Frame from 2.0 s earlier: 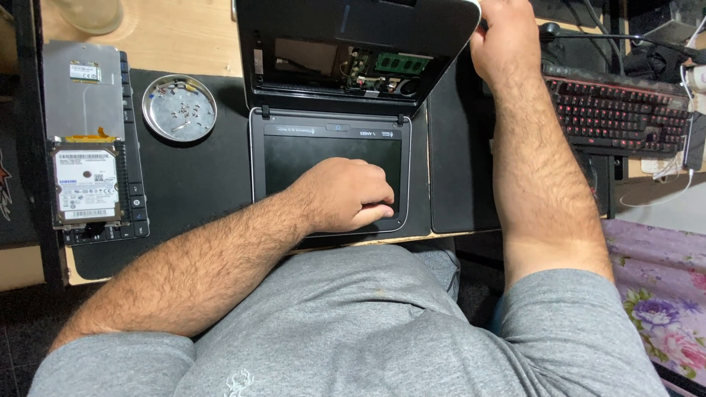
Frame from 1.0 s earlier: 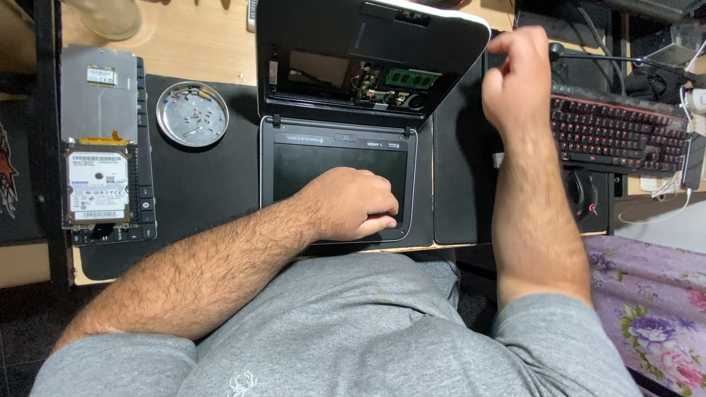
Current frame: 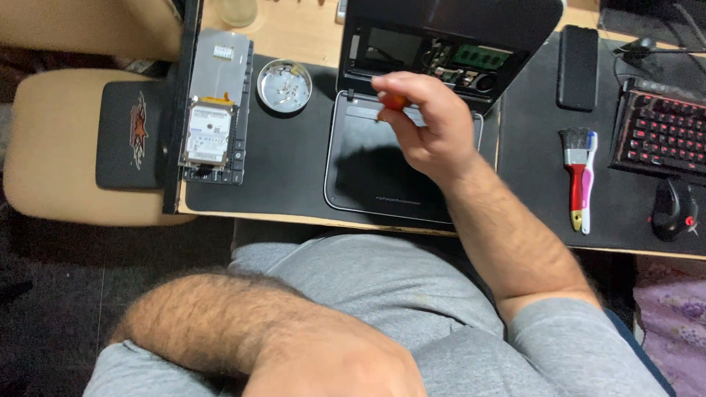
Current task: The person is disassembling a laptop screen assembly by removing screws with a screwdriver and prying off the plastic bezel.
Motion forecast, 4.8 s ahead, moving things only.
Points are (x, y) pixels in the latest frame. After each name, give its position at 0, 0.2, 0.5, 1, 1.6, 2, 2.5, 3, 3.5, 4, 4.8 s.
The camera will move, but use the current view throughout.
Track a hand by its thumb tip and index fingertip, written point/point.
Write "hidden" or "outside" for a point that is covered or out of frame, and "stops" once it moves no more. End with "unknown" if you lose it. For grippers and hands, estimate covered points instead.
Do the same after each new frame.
orange-handled screwdriver: (393, 100) (365, 90) (382, 82) (374, 85) (371, 90) (371, 81) (367, 82) hidden hidden hidden (377, 85)
left hand: outside (346, 384)/(421, 381) (341, 118)/(350, 89) (350, 126)/(354, 88) (353, 127)/(358, 93) (358, 119)/(361, 89) (368, 92)/(361, 96) (371, 94)/(358, 89) (368, 97)/(362, 91) (368, 91)/(362, 95) (374, 98)/(364, 96)
right hand: (381, 109)/(380, 84) (360, 94)/(358, 79) (380, 84)/(381, 71) (377, 86)/(377, 75) (374, 87)/(375, 78) (374, 80)/(366, 68) (368, 73)/(357, 65) (362, 82)/(364, 72) (364, 92)/(361, 83) (363, 93)/(361, 86) (366, 95)/(359, 68)

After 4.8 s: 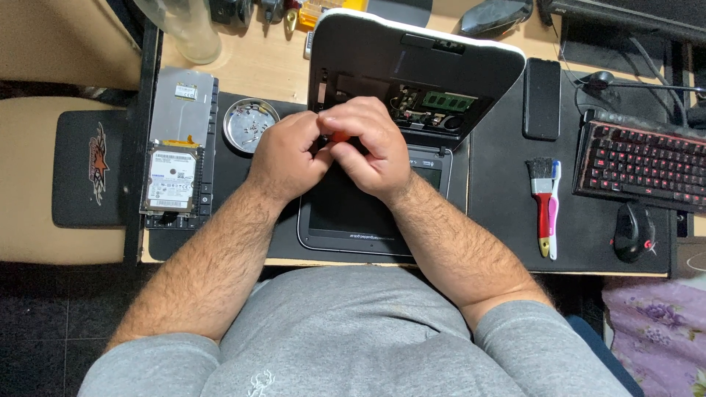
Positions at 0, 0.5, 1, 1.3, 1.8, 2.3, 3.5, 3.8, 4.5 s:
left hand: (340, 139)/(330, 137) (338, 140)/(334, 132) (340, 141)/(331, 134) (342, 142)/(339, 127) (339, 140)/(336, 133) (320, 142)/(317, 130) (318, 142)/(319, 132) (324, 148)/(326, 134) (316, 141)/(317, 133)
right hand: (329, 145)/(320, 120) (337, 137)/(323, 116) (330, 143)/(321, 117) (332, 136)/(324, 122) (337, 132)/(326, 114) (352, 126)/(333, 108) (341, 130)/(332, 115) (345, 130)/(337, 115) (340, 130)/(331, 114)

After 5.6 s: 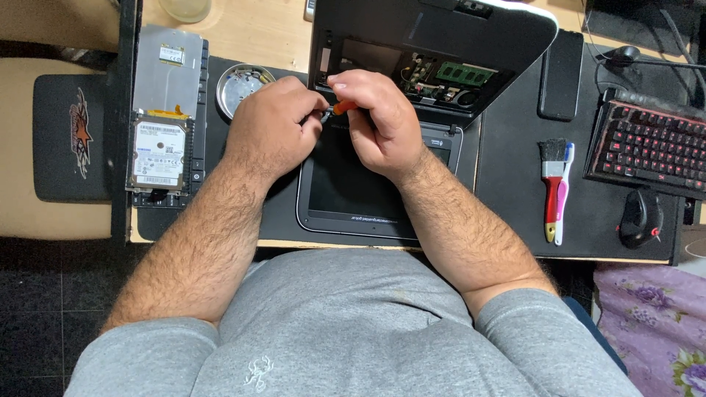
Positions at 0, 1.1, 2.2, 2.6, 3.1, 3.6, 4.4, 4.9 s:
orange-handled screwdriver: (344, 106) (346, 102) (349, 104) (353, 101) (359, 99) (360, 104) hidden hidden
left hand: (312, 117)/(324, 110) (318, 122)/(312, 115) (325, 126)/(326, 112) (316, 121)/(322, 104) (320, 124)/(326, 107) (327, 120)/(328, 115) (349, 134)/(345, 143) (365, 156)/(356, 160)
right hand: (358, 108)/(337, 90) (356, 110)/(338, 76) (346, 103)/(332, 82) (347, 102)/(339, 75) (360, 105)/(348, 78) (357, 108)/(354, 87) (348, 130)/(338, 139) (381, 170)/(379, 167)

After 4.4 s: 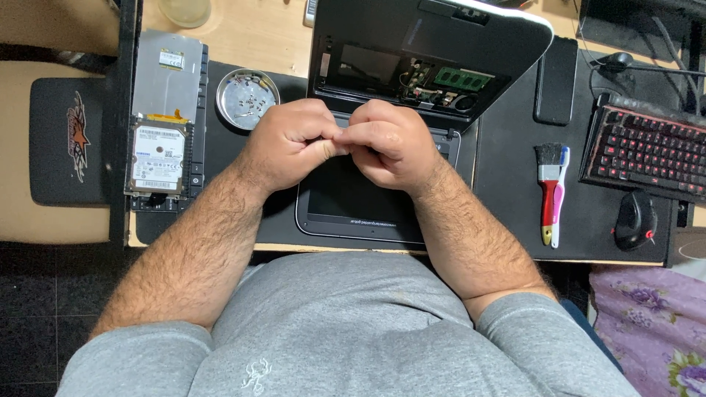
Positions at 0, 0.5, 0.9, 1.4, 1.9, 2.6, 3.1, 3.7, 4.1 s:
orange-handled screwdriver: hidden hidden (561, 82) (551, 55) (571, 53) (332, 221) (321, 226) (301, 240) (297, 234)
left hand: (348, 140)/(344, 148) (363, 162)/(355, 165) (362, 161)/(351, 167) (358, 159)/(348, 164) (356, 154)/(345, 161) (295, 234)/(297, 211) (296, 232)/(293, 223) (308, 232)/(300, 225) (316, 224)/(295, 224)
right hand: (347, 136)/(337, 145) (379, 175)/(378, 171) (542, 79)/(543, 73) (547, 59)/(545, 57) (562, 53)/(557, 43) (324, 237)/(309, 207) (307, 239)/(302, 217) (292, 254)/(269, 229) (298, 243)/(271, 218)

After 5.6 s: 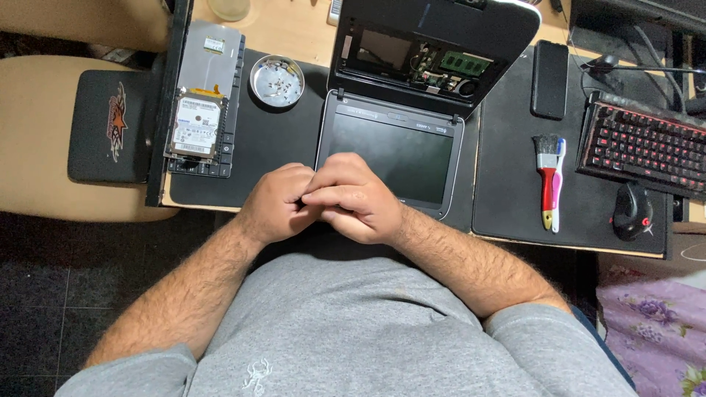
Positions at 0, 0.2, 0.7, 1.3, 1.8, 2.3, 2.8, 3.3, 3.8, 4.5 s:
orange-handled screwdriver: hidden hidden (321, 205) hidden hidden (327, 190) (338, 189) (340, 190) (366, 197) (399, 205)
left hand: (322, 198)/(312, 205) (328, 200)/(310, 199) (332, 201)/(315, 199) (327, 200)/(320, 201) (332, 199)/(322, 201) (318, 208)/(319, 186) (322, 192)/(319, 193) (329, 190)/(326, 190) (354, 206)/(349, 211) (382, 210)/(368, 207)
right hand: (316, 211)/(300, 202) (312, 210)/(300, 202) (314, 208)/(301, 198) (324, 199)/(302, 197) (322, 198)/(301, 196) (330, 195)/(316, 180) (339, 194)/(327, 180) (341, 193)/(330, 181) (358, 200)/(353, 196) (373, 209)/(372, 205)

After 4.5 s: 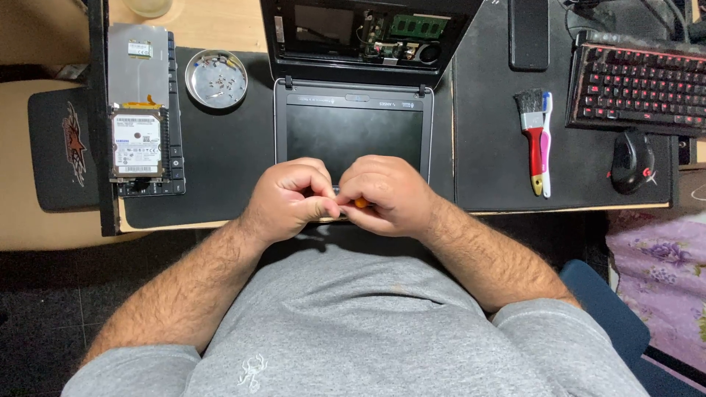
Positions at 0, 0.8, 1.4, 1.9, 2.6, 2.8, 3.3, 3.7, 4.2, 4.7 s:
orange-handled screwdriver: (360, 203) outside outside (500, 39) (484, 152) (484, 152) (484, 152) (484, 152) (484, 152) hidden
gray plastic screen bezel: (355, 99) (355, 99) (355, 99) (355, 99) (358, 195) (359, 194) stops
left hand: (346, 208)/(332, 205) (292, 198)/(284, 202) (299, 205)/(288, 190) (321, 203)/(326, 187) (324, 206)/(319, 183) (326, 210)/(321, 186) (325, 206)/(326, 182) (325, 202)/(319, 194) (326, 202)/(322, 197) (310, 189)/(323, 194)
right hand: (338, 207)/(335, 204) outside/(508, 2) (511, 2)/(515, 4) (444, 146)/(455, 144) (389, 206)/(398, 185) (385, 208)/(402, 187) (375, 223)/(405, 185) (411, 115)/(418, 90) (403, 103)/(394, 95) (426, 97)/(408, 87)

